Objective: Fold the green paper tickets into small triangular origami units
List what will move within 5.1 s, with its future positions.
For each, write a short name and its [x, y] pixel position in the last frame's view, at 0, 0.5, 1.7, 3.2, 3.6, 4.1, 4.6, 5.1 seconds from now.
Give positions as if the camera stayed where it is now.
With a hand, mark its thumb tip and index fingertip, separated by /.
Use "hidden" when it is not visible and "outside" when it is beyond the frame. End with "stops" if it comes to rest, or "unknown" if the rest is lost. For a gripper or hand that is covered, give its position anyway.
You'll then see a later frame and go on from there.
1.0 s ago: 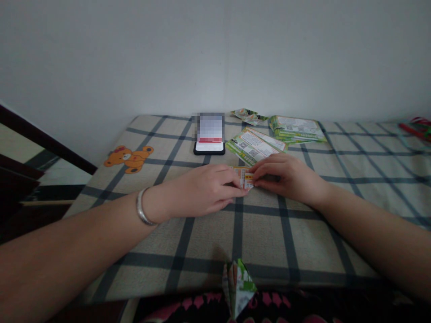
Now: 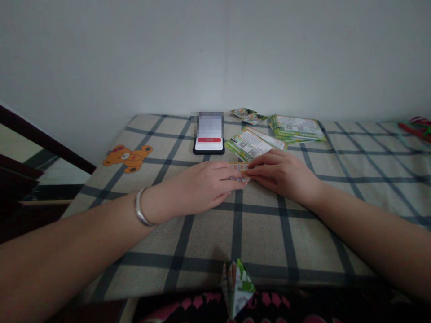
right hand: [253, 178]/[246, 175] [252, 177]/[244, 174] [253, 187]/[244, 184] [255, 188]/[250, 187] [260, 179]/[258, 181] [264, 176]/[265, 179] [265, 174]/[264, 175] [258, 180]/[253, 178]

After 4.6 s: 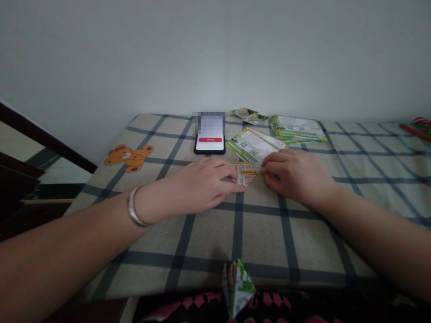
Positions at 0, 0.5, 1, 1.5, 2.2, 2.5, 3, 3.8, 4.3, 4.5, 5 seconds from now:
partly folded printed paper ticket: [244, 173] [242, 174] [240, 173] [240, 173] [242, 170] [243, 171] [240, 173] [245, 184] [245, 186] [243, 187] [240, 187]
left hand: [229, 192]/[243, 189] [228, 192]/[243, 190] [223, 178]/[219, 179] [220, 172]/[218, 170] [234, 196]/[241, 187] [231, 188]/[237, 183] [225, 176]/[231, 171] [232, 191]/[241, 192] [232, 187]/[238, 187] [230, 188]/[237, 187] [231, 184]/[232, 181]
right hand: [267, 174]/[266, 175] [260, 180]/[254, 178] [258, 181]/[251, 180] [258, 178]/[251, 178] [267, 171]/[253, 164] [271, 173]/[252, 165] [265, 182]/[249, 179] [257, 181]/[246, 163] [257, 188]/[248, 172] [257, 189]/[248, 178] [257, 190]/[250, 188]

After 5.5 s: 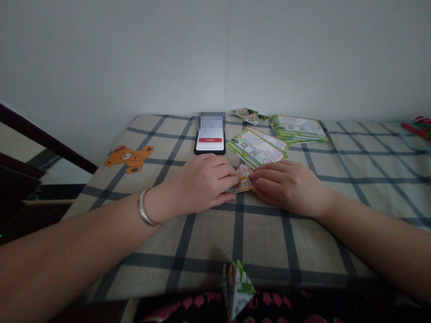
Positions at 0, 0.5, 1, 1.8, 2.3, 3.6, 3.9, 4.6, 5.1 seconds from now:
left hand: [235, 196]/[234, 183] [234, 191]/[231, 183] [233, 186]/[228, 185] [234, 180]/[229, 181] [233, 180]/[229, 181] [230, 187]/[240, 183] [229, 187]/[240, 185] [232, 188]/[239, 185] [227, 187]/[236, 186]
right hand: [255, 190]/[255, 189] [253, 190]/[247, 187] [253, 186]/[250, 183] [252, 181]/[248, 179] [250, 179]/[248, 178] [255, 179]/[252, 177] [257, 179]/[253, 176] [254, 187]/[246, 185] [258, 185]/[250, 188]

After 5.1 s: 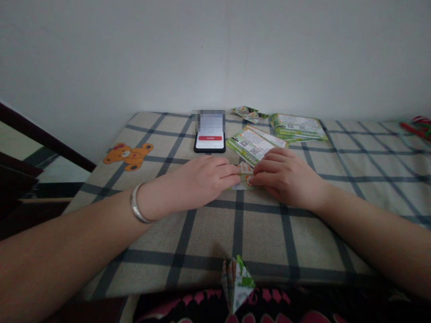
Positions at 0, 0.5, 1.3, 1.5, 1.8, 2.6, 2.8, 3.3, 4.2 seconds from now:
left hand: [227, 184]/[237, 183] [220, 182]/[230, 183] [216, 178]/[223, 186] [220, 179]/[228, 183] [225, 181]/[231, 183] [230, 185]/[239, 168] [232, 188]/[238, 167] [233, 188]/[237, 166] [237, 183]/[242, 184]
right hand: [258, 182]/[251, 185] [267, 179]/[260, 185] [281, 176]/[267, 186] [283, 175]/[268, 185] [287, 175]/[273, 185] [260, 182]/[252, 177] [257, 183]/[248, 178] [256, 182]/[250, 176] [266, 176]/[266, 177]

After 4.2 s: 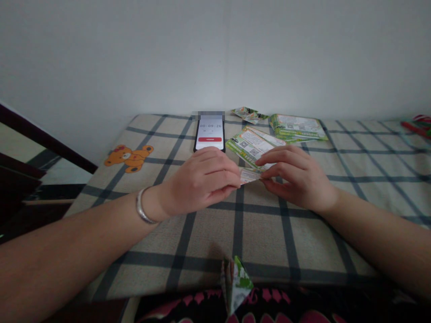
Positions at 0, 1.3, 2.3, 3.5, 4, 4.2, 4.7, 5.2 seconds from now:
partly folded printed paper ticket: [247, 176] [246, 189] [239, 191] [242, 181] stops
left hand: [235, 185]/[240, 186] [231, 190]/[238, 194] [227, 184]/[234, 188] [234, 192]/[231, 188] [237, 189]/[230, 188] stops
right hand: [265, 178]/[264, 179] [268, 185]/[247, 175] [258, 190]/[254, 188] [254, 190]/[258, 188] [251, 185]/[253, 185] stops

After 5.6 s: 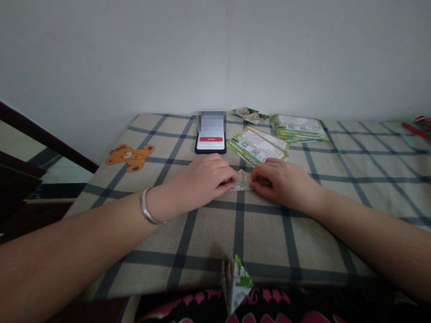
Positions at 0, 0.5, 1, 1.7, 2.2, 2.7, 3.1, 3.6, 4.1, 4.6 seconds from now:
partly folded printed paper ticket: [242, 180] [243, 181] [243, 181] [244, 181] [244, 181] [244, 182] [244, 182] [244, 182] [245, 191] [243, 190]
left hand: [234, 186]/[233, 183] [234, 186]/[232, 182] [236, 188]/[237, 190] [236, 189]/[237, 190] [233, 190]/[235, 192] [225, 191]/[230, 193] [220, 187]/[226, 194] [216, 182]/[226, 195] [214, 183]/[221, 198] [213, 182]/[218, 198]
right hand: [253, 184]/[255, 183] [253, 184]/[254, 182] [251, 191]/[244, 191] [252, 193]/[248, 192] [258, 194]/[257, 195] [263, 193]/[260, 195] [269, 192]/[266, 196] [277, 191]/[271, 198] [281, 189]/[276, 198] [257, 206]/[246, 198]

